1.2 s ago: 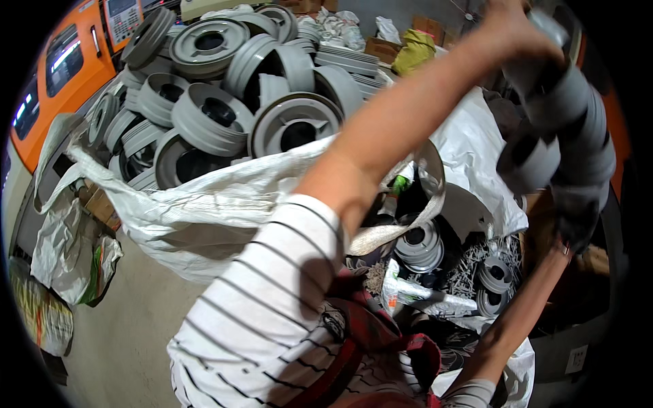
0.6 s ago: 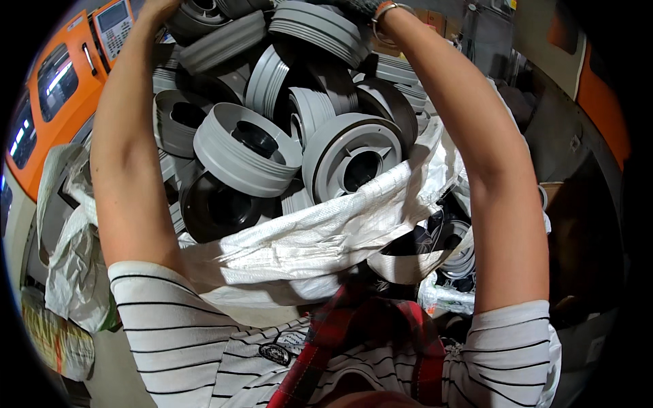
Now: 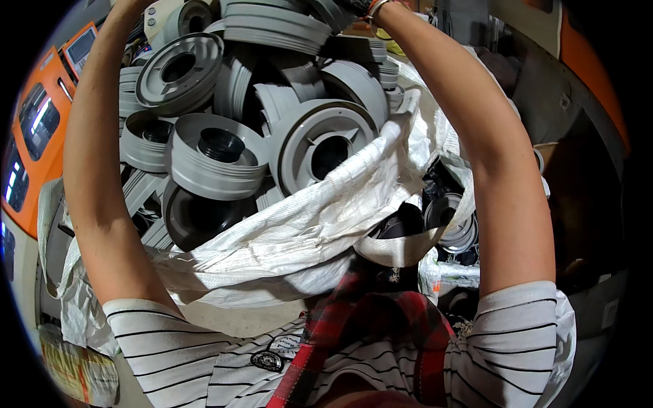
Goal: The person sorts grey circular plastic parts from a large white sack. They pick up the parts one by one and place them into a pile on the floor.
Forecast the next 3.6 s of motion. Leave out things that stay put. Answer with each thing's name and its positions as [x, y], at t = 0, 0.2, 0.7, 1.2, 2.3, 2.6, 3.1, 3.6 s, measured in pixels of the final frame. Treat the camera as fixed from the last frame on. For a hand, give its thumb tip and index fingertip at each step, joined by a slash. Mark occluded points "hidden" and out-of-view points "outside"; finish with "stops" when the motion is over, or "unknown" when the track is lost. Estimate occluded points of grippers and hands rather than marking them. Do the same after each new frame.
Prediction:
stack of grey circular plastic parts: [278, 20] [289, 21] [294, 25] [267, 43] hidden hidden hidden hidden
grey plastic wheel with black centre: [534, 269] [534, 269] [534, 269] [534, 269] [534, 269] [530, 264] [524, 270] [516, 265]
grey plastic wheel with black centre: [531, 242] [531, 242] [531, 242] [531, 242] [531, 242] [531, 242] [540, 255] [529, 250]
left hand: outside outside outside outside [526, 200]/[520, 180] [514, 218]/[513, 206] [464, 175]/[451, 169] [433, 170]/[433, 178]
right hand: outside outside [323, 3]/outside outside [556, 195]/[554, 190] [539, 239]/[541, 251] [537, 278]/[539, 273] [531, 281]/[532, 276]

